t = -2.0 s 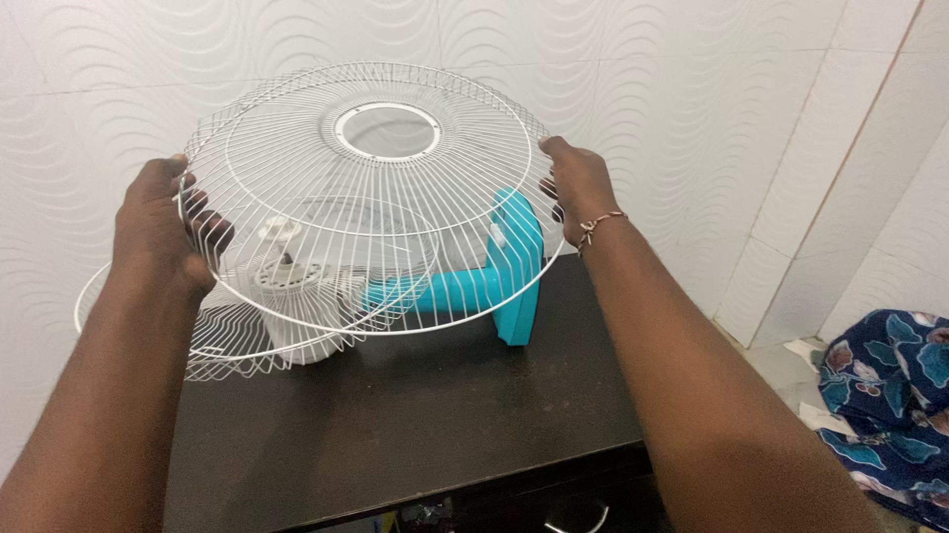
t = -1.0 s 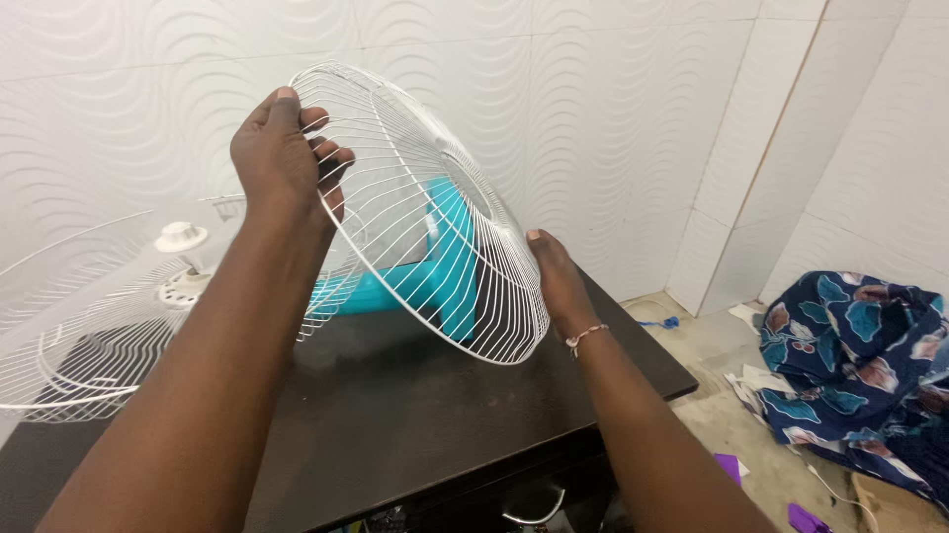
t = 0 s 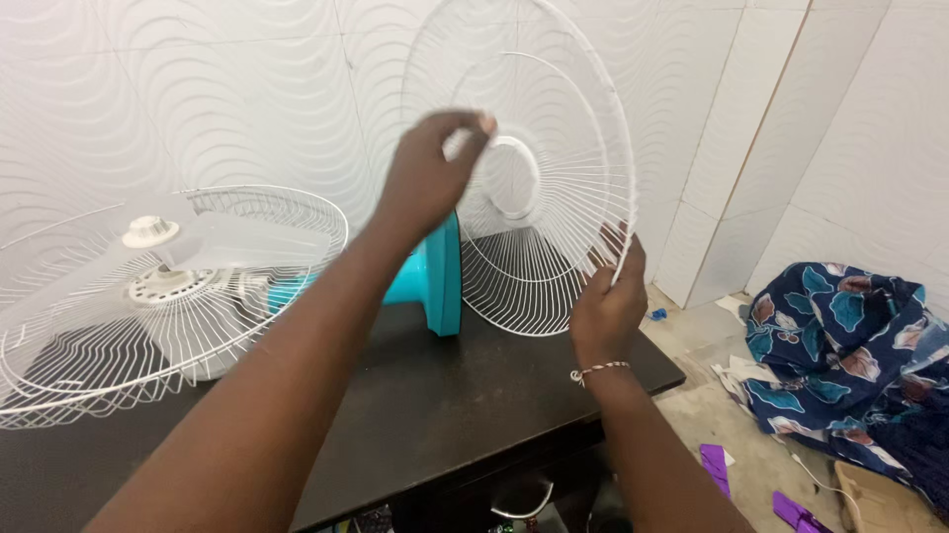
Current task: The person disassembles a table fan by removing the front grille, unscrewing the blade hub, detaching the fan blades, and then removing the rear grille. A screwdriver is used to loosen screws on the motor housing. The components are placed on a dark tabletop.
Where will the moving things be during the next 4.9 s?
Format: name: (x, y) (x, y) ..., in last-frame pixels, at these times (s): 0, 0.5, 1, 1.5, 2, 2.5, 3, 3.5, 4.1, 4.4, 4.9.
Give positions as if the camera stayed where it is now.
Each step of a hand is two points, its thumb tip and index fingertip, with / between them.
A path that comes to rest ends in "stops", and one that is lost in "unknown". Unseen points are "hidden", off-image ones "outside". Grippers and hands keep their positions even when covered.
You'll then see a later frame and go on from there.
white wire front grille: (519, 175) (589, 266) (585, 265) (574, 274) stops
turquoise table fan with white blades and rear grille: (249, 290) (260, 288) (255, 288) (257, 290) (266, 306) (243, 300) (246, 294) (235, 301) (236, 280) (227, 283) (210, 286)
left hand: (490, 129)/(478, 118) (482, 249)/(467, 192) (472, 246)/(462, 188) (462, 247)/(432, 188) (310, 259)/(287, 240) (162, 298)/(145, 253) (171, 291)/(147, 249) (175, 345)/(129, 245) (136, 240)/(130, 195) (128, 257)/(126, 206) (119, 275)/(106, 222)
right hand: (611, 261)/(633, 220) (625, 324)/(652, 330) (593, 322)/(621, 333) (638, 345)/(671, 358) (492, 334)/(512, 309) (350, 299)/(345, 294) (355, 388)/(355, 361) (363, 361)/(367, 327) (325, 342)/(349, 315) (336, 334)/(344, 320) (387, 287)/(430, 264)

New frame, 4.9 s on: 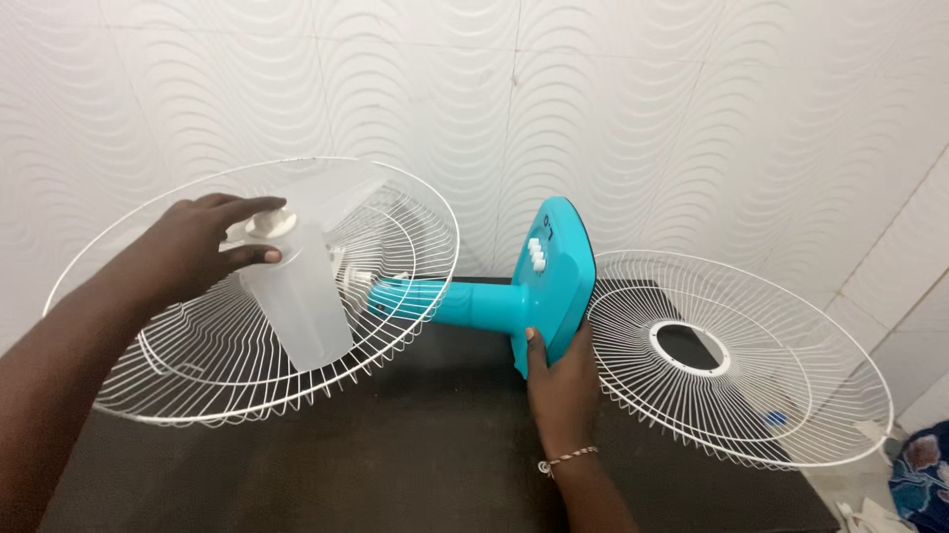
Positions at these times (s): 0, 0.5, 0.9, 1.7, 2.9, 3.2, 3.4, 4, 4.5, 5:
turquoise table fan with white blades and rear grille: (359, 287) (330, 285) (330, 290) (332, 284) (341, 284) (354, 287) (352, 287) (339, 285) (345, 285) (346, 281)
yellow screwdriver: hidden hidden hidden hidden (555, 366) (441, 405) (374, 408) (363, 409) stops
left hand: (286, 260)/(286, 205) (250, 254)/(242, 201) (248, 257)/(246, 207) (249, 245)/(246, 195) (269, 230)/(260, 184) (272, 235)/(262, 184) (271, 238)/(262, 186) (163, 231)/(148, 190) (85, 296)/(77, 303) (87, 358)/(59, 313)
right hand: (525, 328)/(572, 311) (495, 354)/(545, 322) (494, 367)/(531, 336) (498, 311)/(494, 302) (548, 353)/(554, 345) (446, 424)/(446, 406) (388, 432)/(387, 409) (378, 437)/(371, 405) (520, 329)/(585, 312) (519, 295)/(557, 265)

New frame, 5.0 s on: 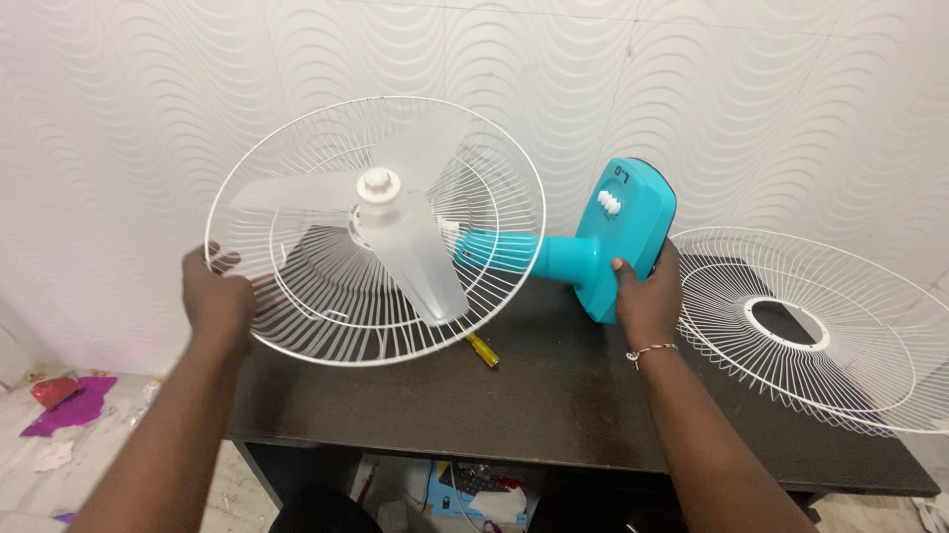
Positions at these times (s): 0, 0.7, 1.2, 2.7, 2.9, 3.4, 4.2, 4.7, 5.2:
turquoise table fan with white blades and rear grille: (451, 240) (456, 244) (432, 255) (462, 253) (459, 251) stops
left hand: (238, 293)/(216, 254) (280, 306)/(218, 270) (357, 259)/(364, 192) (397, 238)/(398, 208) (395, 236)/(392, 203) (408, 276)/(383, 188) (406, 285)/(384, 185) (403, 283)/(379, 174) (397, 281)/(380, 188)
right hand: (613, 260)/(653, 234) (635, 259)/(697, 231) (408, 242)/(410, 188) (377, 257)/(383, 172) (377, 254)/(385, 174) (387, 232)/(409, 187) (377, 218)/(414, 230) (378, 221)/(421, 228) (382, 235)/(420, 211)

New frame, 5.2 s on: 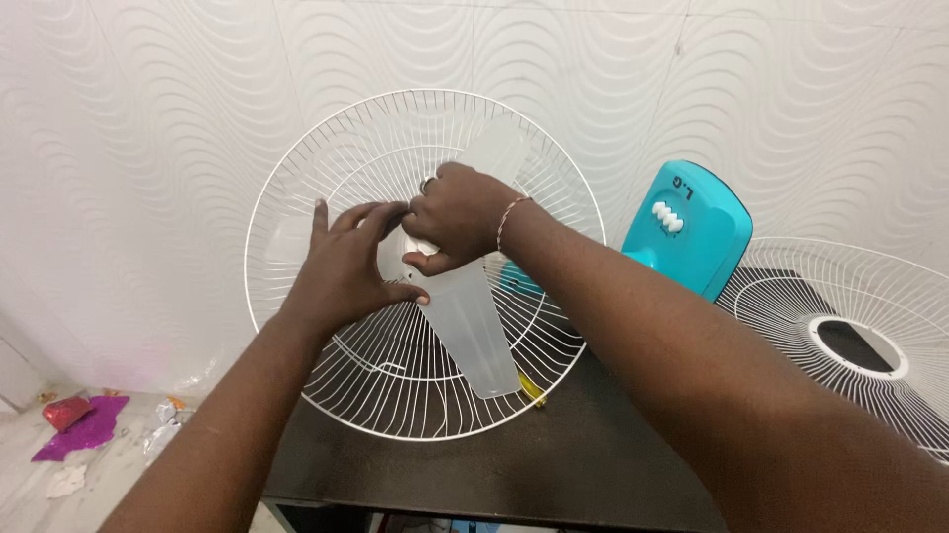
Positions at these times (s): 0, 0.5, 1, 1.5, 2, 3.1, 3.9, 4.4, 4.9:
turquoise table fan with white blades and rear grille: (489, 266) (486, 270) (500, 269) (486, 269) (485, 264) (502, 269) stops
left hand: (426, 312)/(404, 205) (422, 313)/(402, 211) (424, 297)/(392, 211) (407, 284)/(386, 212) (400, 289)/(389, 214) (447, 253)/(414, 221) (431, 211)/(412, 247) (440, 262)/(405, 184) (446, 284)/(345, 181)
right hand: (408, 259)/(450, 230) (406, 243)/(447, 238) (404, 220)/(440, 253) (396, 229)/(445, 241) (404, 249)/(458, 229) (451, 258)/(471, 227) (456, 268)/(468, 239) (460, 270)/(479, 253) (409, 236)/(455, 226)

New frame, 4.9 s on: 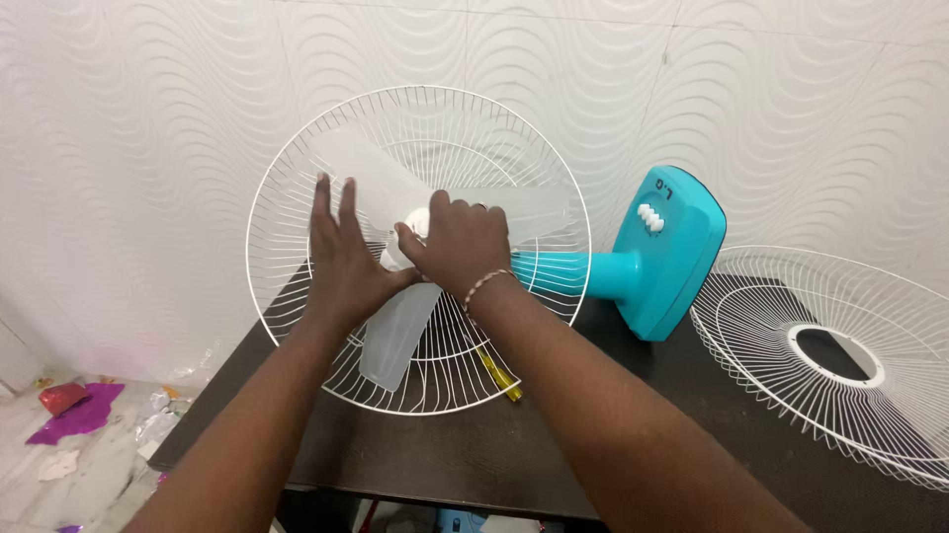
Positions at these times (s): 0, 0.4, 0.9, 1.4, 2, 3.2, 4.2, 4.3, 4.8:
left hand: (435, 278)/(343, 180) (390, 235)/(400, 247) (392, 232)/(402, 248) (398, 235)/(401, 234) (398, 233)/(401, 228) (403, 238)/(409, 249) (405, 234)/(406, 232) (404, 234)/(408, 236) (406, 233)/(409, 241)
right hand: (402, 232)/(445, 225) (401, 227)/(438, 236) (401, 224)/(446, 235) (407, 246)/(460, 228) (411, 227)/(446, 244) (415, 234)/(467, 231) (425, 249)/(455, 213) (426, 249)/(456, 211) (416, 234)/(465, 226)

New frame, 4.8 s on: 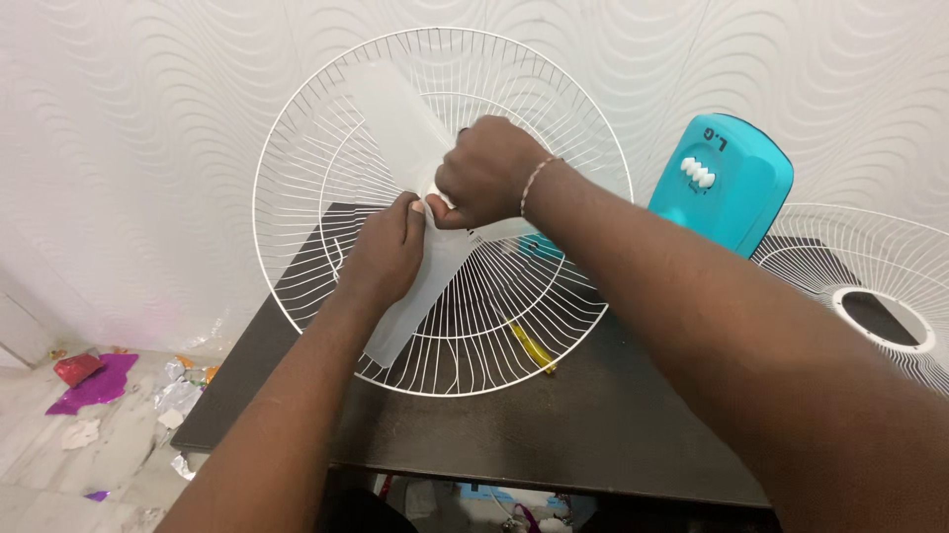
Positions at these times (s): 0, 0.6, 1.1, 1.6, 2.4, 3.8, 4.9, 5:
turquoise table fan with white blades and rear grille: (510, 234) (523, 233) (526, 233) (516, 237) (517, 232) (539, 234) (523, 239) (522, 241)
left hand: (418, 201)/(421, 211) (413, 212)/(382, 182) (448, 270)/(416, 160) (452, 259)/(419, 170) (451, 257)/(417, 168) (471, 211)/(431, 189) (485, 192)/(430, 222) (477, 207)/(429, 205)
right hand: (430, 202)/(485, 191) (430, 180)/(475, 208) (426, 193)/(470, 189) (434, 193)/(480, 194) (425, 193)/(484, 202) (486, 214)/(500, 232) (472, 237)/(465, 260) (466, 247)/(459, 276)

